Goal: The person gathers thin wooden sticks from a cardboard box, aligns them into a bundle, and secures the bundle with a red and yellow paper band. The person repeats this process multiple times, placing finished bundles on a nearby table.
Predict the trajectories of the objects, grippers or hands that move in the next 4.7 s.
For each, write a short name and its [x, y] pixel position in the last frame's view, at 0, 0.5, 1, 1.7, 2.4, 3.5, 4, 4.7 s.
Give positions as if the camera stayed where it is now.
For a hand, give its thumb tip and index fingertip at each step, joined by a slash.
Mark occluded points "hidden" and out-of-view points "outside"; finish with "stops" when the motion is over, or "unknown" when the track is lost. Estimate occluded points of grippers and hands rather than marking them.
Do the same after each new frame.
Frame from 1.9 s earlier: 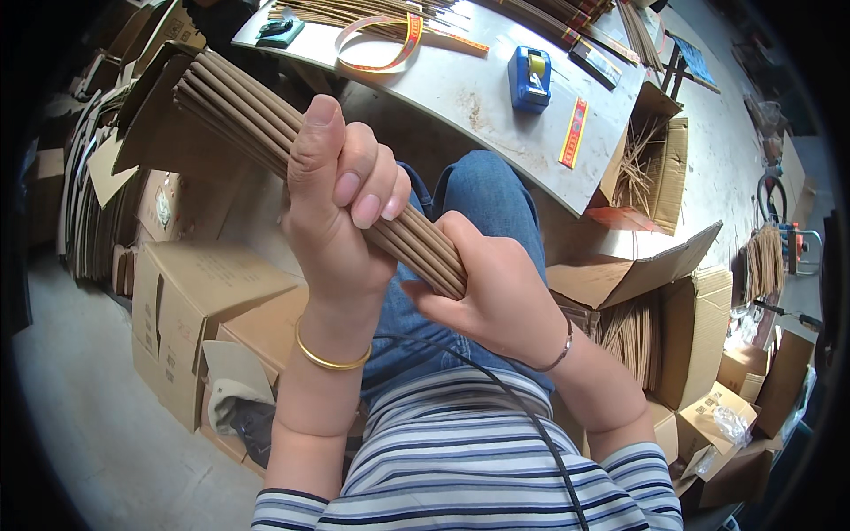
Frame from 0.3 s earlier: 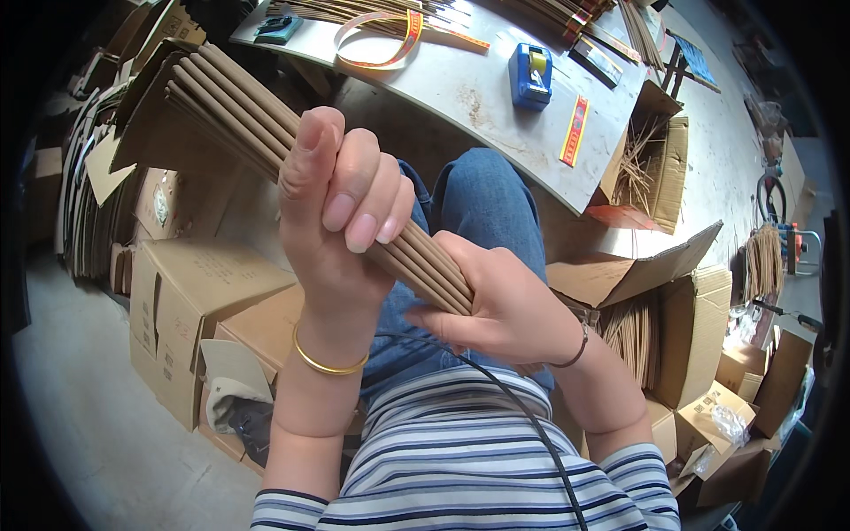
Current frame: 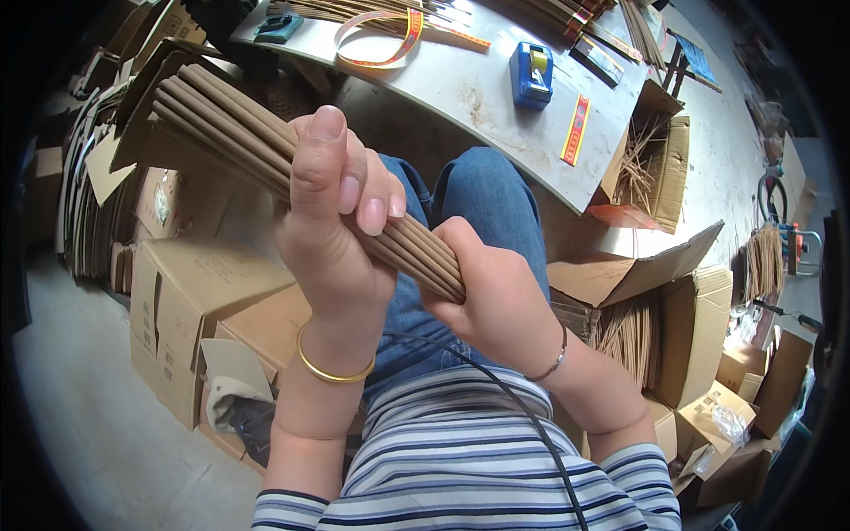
bundle of thin brown sticks: [348, 210] [349, 223] [364, 222] [355, 217] [348, 212] [366, 220] [370, 223] [368, 207]
left hand: [309, 119]/[324, 168] [285, 124]/[309, 181] [307, 118]/[322, 172] [323, 114]/[333, 170] [318, 126]/[331, 176] [312, 125]/[327, 167] [336, 119]/[342, 173] [328, 115]/[342, 153]
right hand: [420, 296]/[432, 261] [416, 335]/[426, 298] [424, 322]/[435, 290] [426, 305]/[437, 268] [427, 286]/[439, 262] [417, 328]/[424, 288] [426, 325]/[423, 288] [422, 307]/[429, 271]

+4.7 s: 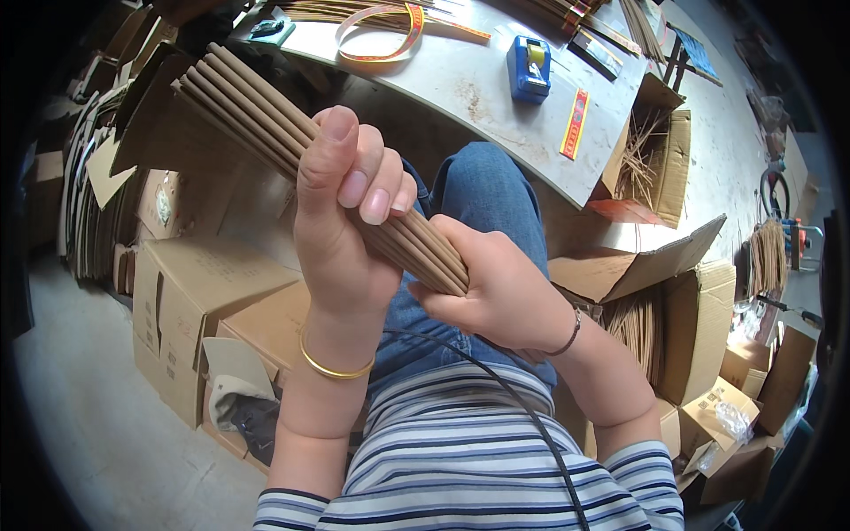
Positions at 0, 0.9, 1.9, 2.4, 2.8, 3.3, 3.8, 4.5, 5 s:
bundle of thin brown sticks: [361, 203] [343, 223] [360, 209] [361, 207] [370, 215] [374, 209] [377, 216] [376, 203] [360, 226]
left hand: [318, 112]/[333, 149] [285, 140]/[326, 202] [311, 115]/[331, 170] [326, 116]/[334, 173] [320, 115]/[339, 177] [344, 106]/[356, 168] [337, 112]/[352, 169] [357, 107]/[358, 147] [307, 137]/[315, 177]
right hand: [419, 303]/[426, 267] [429, 275]/[445, 244] [416, 303]/[429, 273] [412, 303]/[434, 276] [411, 317]/[425, 300] [416, 305]/[430, 292] [410, 322]/[421, 312] [426, 282]/[440, 262] [421, 333]/[430, 300]

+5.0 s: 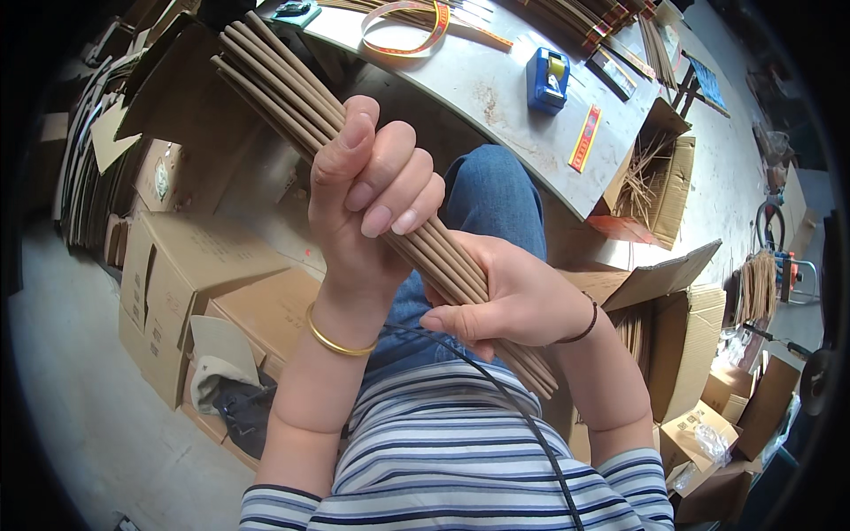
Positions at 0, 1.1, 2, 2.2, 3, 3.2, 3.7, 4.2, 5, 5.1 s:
bundle of thin brown sticks: [385, 206] [362, 223] [383, 216] [359, 215] [342, 214] [339, 210] [305, 209] [300, 203] [312, 216] [311, 221]
single thin brown stick: hidden hidden hidden hidden hidden hidden [481, 140] [372, 237] hidden hidden
left hand: [349, 108]/[349, 149] [319, 123]/[339, 187] [367, 115]/[366, 180] [332, 117]/[338, 177] [325, 134]/[328, 182] [301, 135]/[308, 172] [232, 142]/[243, 172] [239, 140]/[249, 172] [260, 147]/[274, 192] [258, 151]/[275, 195]
right hand: [431, 321]/[441, 289] [423, 306]/[435, 266] [419, 311]/[427, 270] [431, 295]/[455, 245] [456, 278]/[468, 274] [474, 281]/[485, 279] [589, 283]/[598, 277] [534, 316]/[543, 307] [463, 304]/[472, 287] [432, 301]/[449, 260]

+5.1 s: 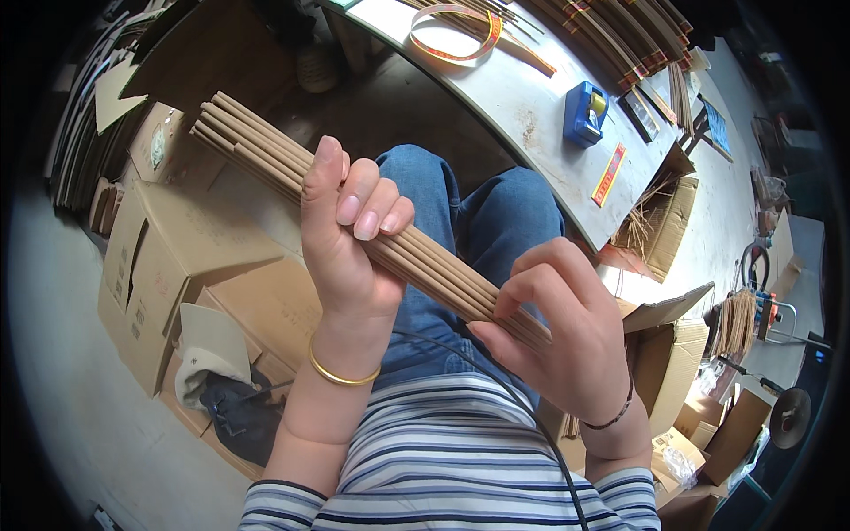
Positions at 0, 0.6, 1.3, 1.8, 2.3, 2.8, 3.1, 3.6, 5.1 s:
bundle of thin brown sticks: [372, 232] [373, 264] [405, 234] [554, 30] [574, 42] [611, 26] [558, 94] [513, 176] [527, 229]
left hand: [317, 139]/[328, 194] [312, 174]/[325, 224] [363, 139]/[395, 174] unknown
right hand: [483, 328]/[511, 292] [433, 359]/[447, 317] [455, 374]/[457, 343] [497, 214]/[495, 179] [524, 72]/[534, 72] [558, 190]/[560, 173] [509, 252]/[528, 225] [491, 330]/[513, 291] [561, 317]/[544, 259]

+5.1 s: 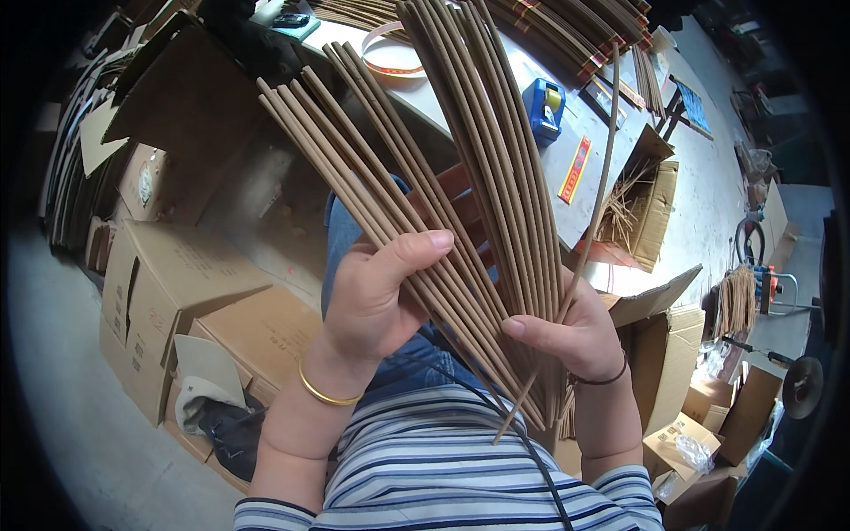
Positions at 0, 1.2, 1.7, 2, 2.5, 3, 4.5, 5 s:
bundle of thin brown sticks: [465, 239] [472, 251] [472, 235] [486, 213] [461, 234] [454, 225] [443, 261] [434, 253]
left hand: [439, 226]/[454, 200] [393, 274]/[462, 174] [418, 212]/[444, 194] [407, 205]/[439, 179] [429, 225]/[447, 196] [449, 230]/[458, 200] [421, 234]/[437, 192] [380, 210]/[428, 191]
right hand: [511, 323]/[494, 266] [510, 334]/[507, 265] [496, 308]/[502, 241] [501, 301]/[509, 236] [501, 290]/[484, 257] [500, 282]/[481, 255] [533, 300]/[491, 277] [515, 307]/[476, 262]

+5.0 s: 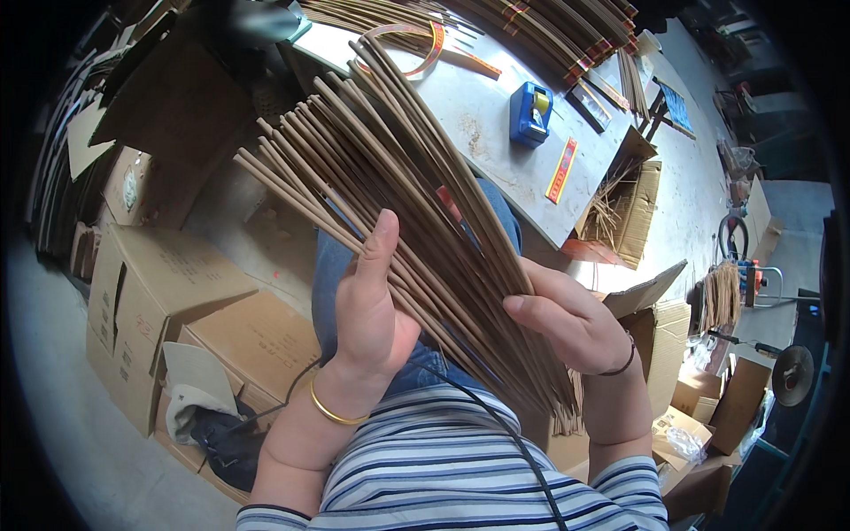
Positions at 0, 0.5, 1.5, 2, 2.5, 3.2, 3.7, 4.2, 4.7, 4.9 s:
bundle of thin brown sticks: [432, 252] [391, 229] [509, 28] [534, 28] [516, 2] [489, 112] [432, 202] [464, 323] [413, 247] [444, 301]
left hand: [378, 211]/[424, 192] [375, 183]/[392, 160] [608, 41]/[609, 7] [614, 25]/outside outside [615, 64]/[590, 80] [504, 91]/[466, 103] [362, 142]/[416, 205] [434, 107]/[434, 199] [386, 137]/[422, 220]
right hand: [513, 303]/[472, 260] [431, 337]/[439, 256] [456, 88]/[470, 65] [454, 70]/[474, 53] [452, 85]/[456, 78] [455, 265]/[483, 242] [448, 301]/[473, 273] [490, 444]/[480, 409] [437, 331]/[467, 296] [454, 422]/[459, 383]

